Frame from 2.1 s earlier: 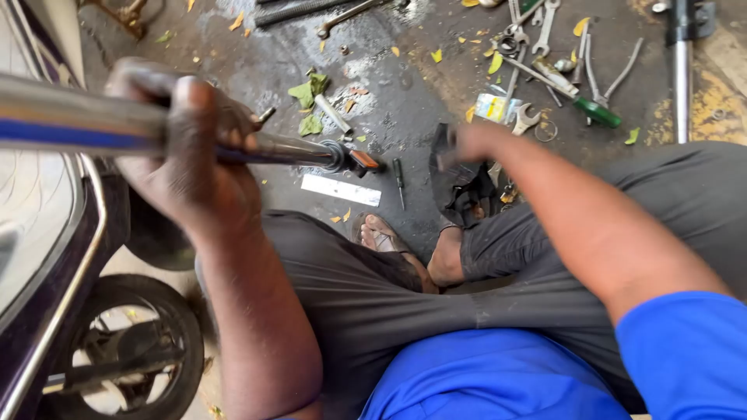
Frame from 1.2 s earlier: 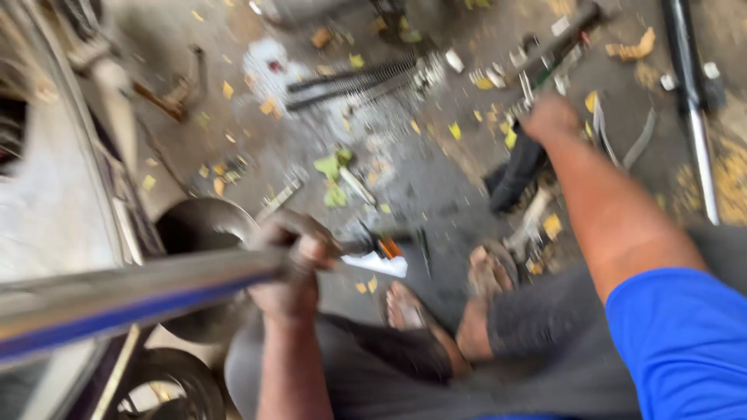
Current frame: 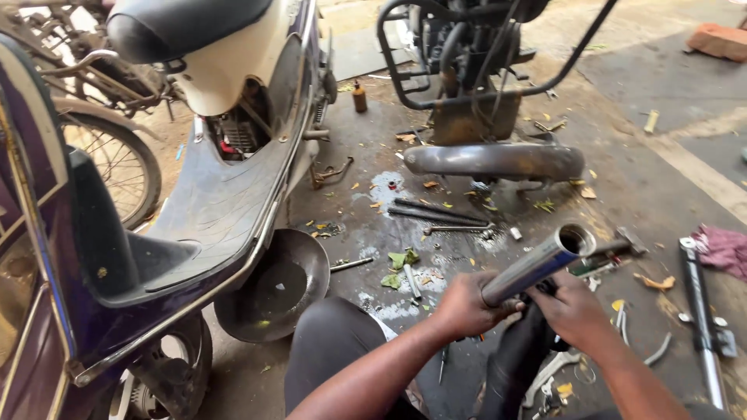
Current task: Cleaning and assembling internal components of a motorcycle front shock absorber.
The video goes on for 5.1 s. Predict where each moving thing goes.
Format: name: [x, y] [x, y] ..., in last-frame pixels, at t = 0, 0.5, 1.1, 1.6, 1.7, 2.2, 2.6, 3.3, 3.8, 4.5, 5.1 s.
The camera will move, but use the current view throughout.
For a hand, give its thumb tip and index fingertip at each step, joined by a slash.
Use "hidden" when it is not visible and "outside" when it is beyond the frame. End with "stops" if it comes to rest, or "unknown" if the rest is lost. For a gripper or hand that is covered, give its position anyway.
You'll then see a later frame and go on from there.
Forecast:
chrome and black front fork tube: [496, 292] [464, 277] [479, 295] [437, 263] [439, 263] [443, 279] [448, 289] [444, 285] [445, 274] [461, 289] [449, 269]
black cloth rag: [523, 344] [493, 322] [519, 323] [553, 322] [582, 272] [510, 308] [539, 299] [520, 306] [507, 312] [532, 288] [496, 291]
black ring-shaped fork seal: hidden [497, 280] [481, 273] [469, 268] [471, 268] hidden hidden hidden hidden hidden hidden
left hand: [522, 309]/[513, 288] [500, 287]/[491, 280] [502, 298]/[500, 289] [468, 263]/[462, 254] [471, 264]/[466, 253] [465, 290]/[464, 288] [471, 295]/[473, 284] [479, 290]/[470, 289] [471, 311]/[464, 306] [474, 301]/[475, 298] [472, 277]/[471, 284]
right hand: [527, 289]/[524, 275] [519, 280]/[508, 270] [510, 286]/[511, 287] [571, 270]/[550, 250] [545, 265]/[528, 243] [501, 286]/[497, 267] [512, 280]/[494, 267] [503, 286]/[485, 275] [497, 314]/[484, 311] [513, 296]/[515, 284] [493, 322]/[493, 310]

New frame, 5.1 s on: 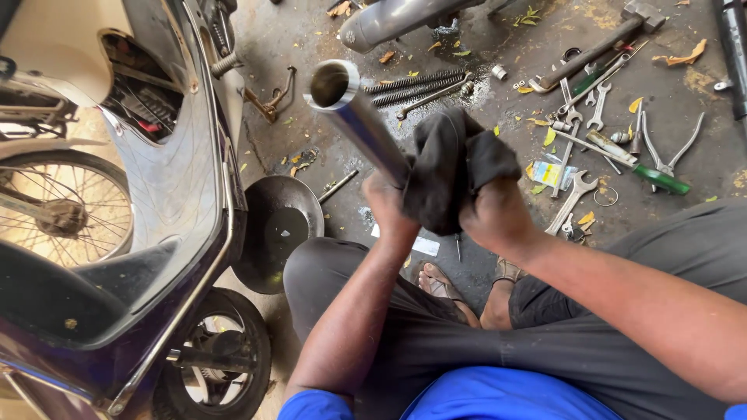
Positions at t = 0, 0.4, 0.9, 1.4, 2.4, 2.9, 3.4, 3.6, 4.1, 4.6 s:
chrome and black front fork tube: [391, 167] [370, 166] [427, 191] [388, 171] [395, 171] [404, 178] [388, 169] [397, 172] [418, 180] [380, 170]
black cloth rag: [453, 166] [473, 136] [473, 167] [456, 162] [465, 155] [484, 142] [456, 163] [470, 157] [543, 96] [542, 259]
black ring-shaped fork seal: hidden [409, 157] [415, 158] [420, 160] hidden hidden hidden hidden [455, 181] [420, 164]
left hand: [419, 164]/[422, 171] [404, 157]/[404, 164] [459, 190]/[448, 178] [416, 161]/[417, 168] [416, 177]/[422, 184] [432, 181]/[430, 189] [412, 182]/[410, 175] [422, 181]/[422, 181] [451, 180]/[440, 188] [418, 159]/[410, 179]
right hand: [461, 200]/[458, 186] [488, 143]/[482, 130] [452, 183]/[487, 168] [443, 182]/[451, 172] [448, 184]/[452, 158] [454, 174]/[458, 169] [444, 189]/[447, 168] [455, 171]/[450, 155] [555, 75]/[557, 77] [501, 250]/[495, 223]

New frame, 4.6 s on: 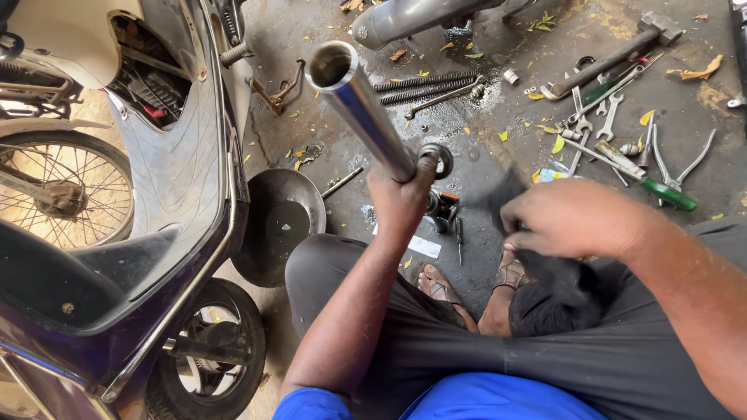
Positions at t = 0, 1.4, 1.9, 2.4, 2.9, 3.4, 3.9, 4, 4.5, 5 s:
chrome and black front fork tube: [394, 163] [404, 165] [405, 172] [396, 166] [442, 176] [420, 155] [370, 130] [369, 130] [372, 147] [375, 141]
black cloth rag: [549, 262] [512, 254] [512, 254] [512, 254] [512, 254] [512, 254] [512, 254] [512, 254] [512, 254] [455, 168]
black ring-shaped fork seal: [435, 160] [457, 183] [448, 161] [443, 160] [516, 93] [394, 146] [421, 183] [420, 182] hidden hidden
left hand: [434, 155]/[424, 174] [446, 174]/[426, 176] [440, 170]/[437, 147] [430, 160]/[427, 142] [467, 177]/[456, 171] [451, 171]/[437, 145] [397, 136]/[385, 112] [398, 136]/[384, 113] [395, 134]/[391, 134] [405, 130]/[401, 151]
right hand: [513, 252]/[507, 224] [469, 196]/[443, 147] [459, 170]/[452, 150] [437, 190]/[452, 134] [520, 144]/[512, 62] [401, 171]/[402, 133] [403, 204]/[407, 176] [408, 201]/[410, 172] [509, 237]/[521, 216] [487, 127]/[489, 129]

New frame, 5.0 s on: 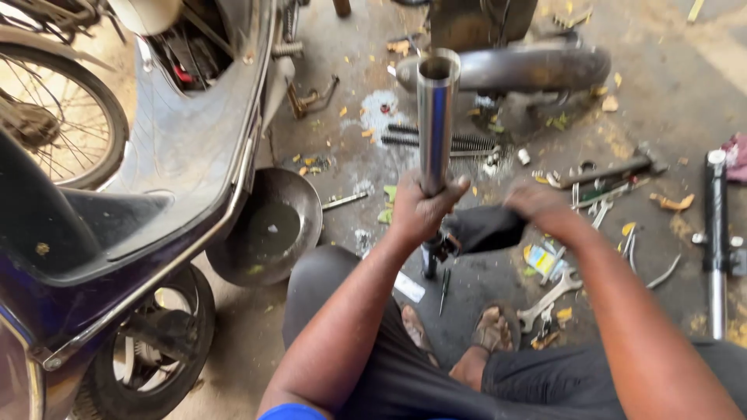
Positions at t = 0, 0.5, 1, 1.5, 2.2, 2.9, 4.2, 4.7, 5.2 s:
chrome and black front fork tube: [433, 181] [456, 188] [452, 193] [462, 202] [466, 205] [458, 180] [441, 163] [451, 178] [461, 162]
black cloth rag: [484, 228] [578, 160] [478, 140] [500, 163] [533, 146] [483, 233] [489, 236] [478, 228] [471, 229]
left hand: [465, 181]/[452, 197] [476, 212]/[476, 201] [482, 199]/[486, 190] [489, 189]/[479, 178] [490, 219]/[483, 205] [488, 180]/[470, 192] [468, 154]/[455, 165] [488, 187]/[465, 184] [496, 166]/[481, 166]
right hand: [510, 202]/[510, 204] [493, 127]/[522, 80] [452, 115]/[457, 101] [463, 134]/[469, 124] [551, 96]/[561, 105] [457, 222]/[465, 207] [461, 217]/[456, 194] [459, 227]/[460, 217] [461, 224]/[461, 204]

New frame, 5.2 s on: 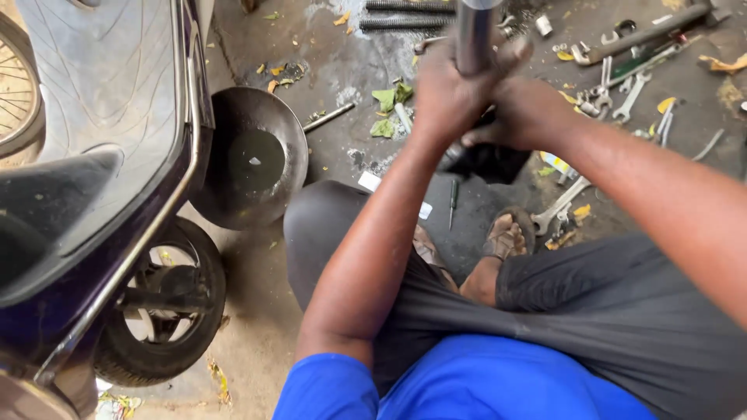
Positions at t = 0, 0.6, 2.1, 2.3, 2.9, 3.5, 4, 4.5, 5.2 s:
chrome and black front fork tube: [473, 64] [431, 75] [442, 107] [455, 114] [445, 124] [461, 134] [464, 143] [458, 136] [458, 134]
black cloth rag: [490, 157] [499, 143] [488, 210] stops
small bottle of amber fork oil: hidden hidden outside outside [477, 87] [495, 105] [485, 117] [497, 106] [495, 97]
white bottle cap: hidden hidden outside outside [521, 55] [526, 65] [529, 102] [574, 88] [563, 68]
left hand: [526, 65]/[501, 65] [454, 29]/[445, 58] [468, 84]/[471, 59] [488, 92]/[497, 40] [475, 112]/[463, 87] [507, 128]/[496, 99] [503, 152]/[507, 114] [502, 146]/[498, 111] [505, 145]/[503, 100]
right hand: [473, 144]/[471, 115] [451, 126]/[453, 95] outside outside [489, 87]/[552, 55] [552, 76]/[575, 37] [528, 120]/[541, 70] [602, 105]/[554, 110] [554, 105]/[550, 97]

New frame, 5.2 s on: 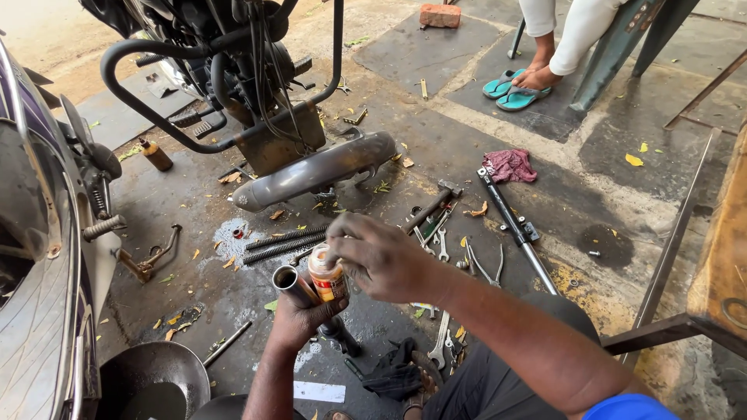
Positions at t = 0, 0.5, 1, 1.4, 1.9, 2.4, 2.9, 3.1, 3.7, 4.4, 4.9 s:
chrome and black front fork tube: [313, 308] [311, 310] [311, 304] [321, 298] [318, 292] [317, 287] stops
small bottle of amber fork oil: [328, 276] [329, 279] [324, 273] [334, 265] [338, 235] [325, 223] [322, 223] [320, 222] stops
white bottle cap: [330, 251] [351, 257] hidden hidden hidden hidden hidden hidden hidden hidden hidden
left hand: [346, 304]/[336, 277] [347, 306]/[338, 279] [343, 302]/[332, 274] [350, 297]/[341, 271] [352, 284]/[339, 255] [350, 280]/[337, 269] stops
right hand: [339, 269]/[329, 266] [358, 254]/[364, 250] [355, 247]/[348, 250] [329, 296]/[333, 253] [332, 261]/[330, 210] [340, 242]/[309, 206] [337, 237]/[307, 207] [337, 236]/[304, 207] [340, 227]/[303, 206] stops

